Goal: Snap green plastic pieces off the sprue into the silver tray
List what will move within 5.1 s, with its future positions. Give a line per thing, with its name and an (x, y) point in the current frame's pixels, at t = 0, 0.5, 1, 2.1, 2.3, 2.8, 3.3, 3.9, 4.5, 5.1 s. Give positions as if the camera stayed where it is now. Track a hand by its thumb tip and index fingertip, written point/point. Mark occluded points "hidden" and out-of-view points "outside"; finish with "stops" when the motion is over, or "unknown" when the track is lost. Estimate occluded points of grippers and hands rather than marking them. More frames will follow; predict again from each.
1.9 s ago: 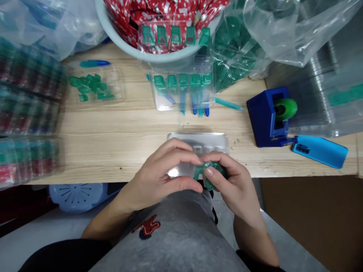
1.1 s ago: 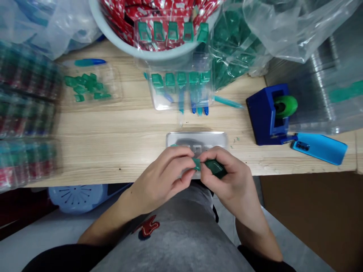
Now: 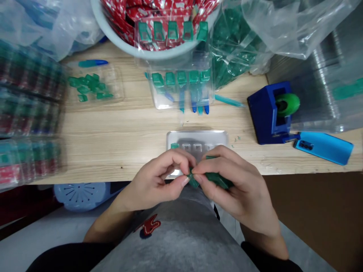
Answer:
bunch of green plastic pieces: (218, 178) (256, 164) (245, 163) (223, 167) (220, 166) (221, 167) (227, 166) (223, 171) (221, 177) (259, 169)
small green plastic piece: (193, 181) (187, 150) (187, 150) hidden hidden (189, 146) hidden hidden hidden hidden
small green plastic piece: hidden hidden hidden (205, 155) (204, 153) (205, 153) (203, 156) (206, 160) (193, 150) (200, 152)
left hand: (190, 176)/(187, 178) (189, 155)/(195, 148) (192, 155)/(196, 147) (195, 158)/(203, 148) (195, 158)/(202, 149) (197, 160)/(205, 158) (192, 159)/(199, 149) (196, 161)/(215, 153) (184, 150)/(190, 150) (202, 155)/(206, 147)
right hand: (196, 177)/(193, 178) (242, 149)/(240, 154) (231, 151)/(228, 152) (203, 161)/(208, 159) (204, 159)/(204, 156) (206, 160)/(207, 163) (213, 161)/(213, 162) (208, 158)/(211, 161) (203, 169)/(204, 175) (243, 156)/(243, 162)

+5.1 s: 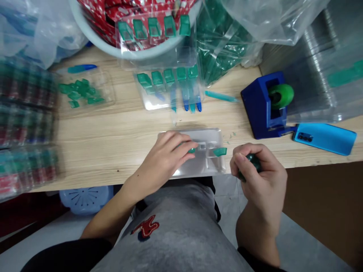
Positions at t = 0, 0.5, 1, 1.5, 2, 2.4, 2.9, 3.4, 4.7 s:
bunch of green plastic pieces: (251, 165) (236, 159) (230, 175) (223, 156) (251, 152) (238, 163) (238, 167) (227, 176) (235, 168)
small green plastic piece: (220, 152) (220, 152) (210, 175) (206, 146) (206, 146) (205, 146) stops
small green plastic piece: hidden hidden hidden hidden hidden (224, 152) (221, 161) (214, 158) hidden
left hand: (194, 154)/(198, 145) (195, 153)/(194, 142) (207, 178)/(213, 172) (203, 147)/(204, 146) (204, 148)/(204, 145) (211, 153)/(225, 145) (210, 159)/(219, 161) (201, 159)/(213, 157) (195, 157)/(202, 152)
right hand: (234, 152)/(235, 158) (220, 156)/(220, 145) (204, 181)/(213, 174) (205, 150)/(206, 151) (241, 142)/(236, 129) (220, 159)/(230, 121) (218, 165)/(213, 159) (221, 152)/(209, 160) (232, 155)/(222, 149)

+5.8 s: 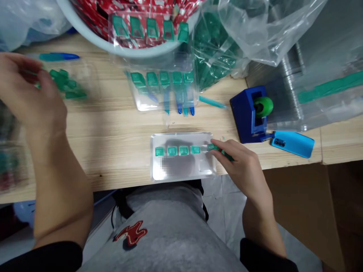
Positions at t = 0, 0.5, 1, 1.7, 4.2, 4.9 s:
bunch of green plastic pieces: (227, 155) (241, 149) (260, 142) hidden hidden hidden
large bunch of green plastic pieces: hidden hidden hidden hidden outside (196, 160)
clear silvery blister tray: (183, 157) (183, 157) (183, 157) (187, 159) (145, 10) (145, 10)
small green plastic piece: (159, 151) (159, 151) (159, 151) (167, 148) outside outside
small green plastic piece: (172, 151) (172, 151) (172, 151) (179, 148) outside outside
small green plastic piece: (184, 150) (184, 150) (184, 150) (188, 151) outside outside
small green plastic piece: (195, 150) (195, 150) (195, 150) (199, 151) outside outside
small green plastic piece: (211, 147) (205, 148) (208, 150) (211, 150) outside outside
right hand: (211, 152)/(207, 142) (206, 153)/(199, 145) (252, 116)/(240, 115) outside outside (184, 164)/(180, 138)

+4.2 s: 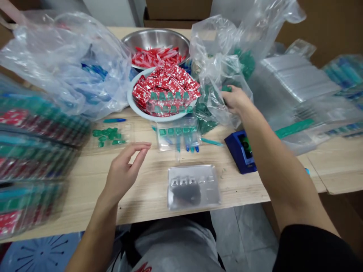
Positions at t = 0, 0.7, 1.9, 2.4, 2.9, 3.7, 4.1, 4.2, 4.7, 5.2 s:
large bunch of green plastic pieces: (226, 90) (201, 182) (215, 182) (208, 182) (205, 187) (232, 183) (230, 183) (229, 183) (225, 187) (227, 187)
small green plastic piece: hidden (188, 180) (171, 180) hidden hidden hidden hidden hidden hidden hidden
small green plastic piece: hidden hidden hidden hidden (196, 182) (189, 180) stops
small green plastic piece: hidden hidden hidden hidden hidden (187, 187) (187, 187) (187, 187) (190, 184) (193, 181)
left hand: (144, 151)/(149, 150) (188, 185)/(192, 174) (172, 182)/(176, 178) (175, 185)/(183, 178) (196, 188)/(200, 175) (186, 184)/(190, 180) (184, 187)/(192, 179) (184, 186)/(193, 179) (187, 194)/(196, 188) (196, 182)/(194, 181)
right hand: (213, 87)/(212, 85) (193, 185)/(190, 168) (211, 181)/(210, 172) (203, 184)/(201, 173) (197, 191)/(195, 173) (225, 177)/(231, 178) (223, 176)/(227, 177) (222, 176)/(226, 178) (216, 180)/(220, 179) (218, 180)/(221, 178)

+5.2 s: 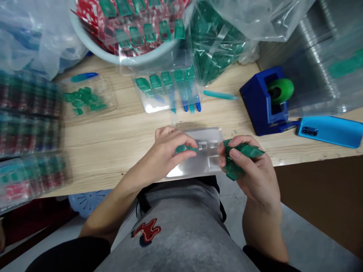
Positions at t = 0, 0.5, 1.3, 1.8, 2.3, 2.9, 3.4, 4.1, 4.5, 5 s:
large bunch of green plastic pieces: (240, 158) (234, 152) (228, 167) (235, 169) (233, 168) (261, 161) (232, 150) (215, 183) (244, 202) (269, 175)
small green plastic piece: hidden hidden (203, 157) (208, 161) (198, 158) hidden hidden (203, 147) stops
small green plastic piece: hidden hidden hidden hidden hidden hidden hidden hidden (220, 200) (215, 160)
left hand: (196, 150)/(195, 149) (196, 150)/(198, 150) (213, 165)/(211, 156) (207, 167)/(219, 155) (194, 156)/(202, 154) (207, 153)/(212, 148) (210, 150)/(224, 149) (195, 183)/(207, 185) (218, 203)/(230, 196) (210, 159)/(220, 156)
right hand: (227, 149)/(232, 146) (223, 147)/(225, 142) (208, 168)/(212, 152) (210, 161)/(211, 158) (212, 159)/(208, 159) (248, 145)/(245, 143) (221, 145)/(220, 126) (210, 184)/(210, 184) (225, 197)/(222, 195) (257, 162)/(256, 160)

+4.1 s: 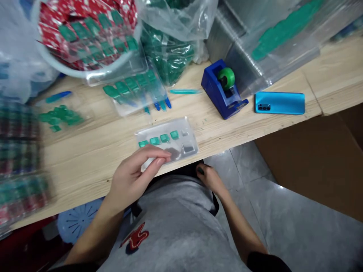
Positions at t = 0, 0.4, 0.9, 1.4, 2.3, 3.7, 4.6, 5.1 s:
large bunch of green plastic pieces: (201, 171) (204, 165) (225, 142) (209, 136) (183, 138) (196, 150) (194, 146) (192, 146)
small green plastic piece: hidden (184, 167) (176, 137) (67, 103) hidden hidden hidden hidden
small green plastic piece: hidden hidden hidden hidden (171, 138) (177, 145) (176, 154) (177, 155)
left hand: (162, 159)/(171, 157) (182, 170)/(190, 161) (173, 138)/(179, 132) (70, 106)/(66, 100) (164, 145)/(168, 139) (172, 149)/(179, 139) (175, 158)/(182, 144) (177, 160)/(180, 152)
right hand: (197, 172)/(196, 173) (187, 164)/(189, 166) (215, 134)/(215, 133) (202, 132)/(200, 121) (175, 139)/(167, 130) (180, 152)/(174, 144) (177, 148)/(175, 151) (173, 151)/(177, 155)

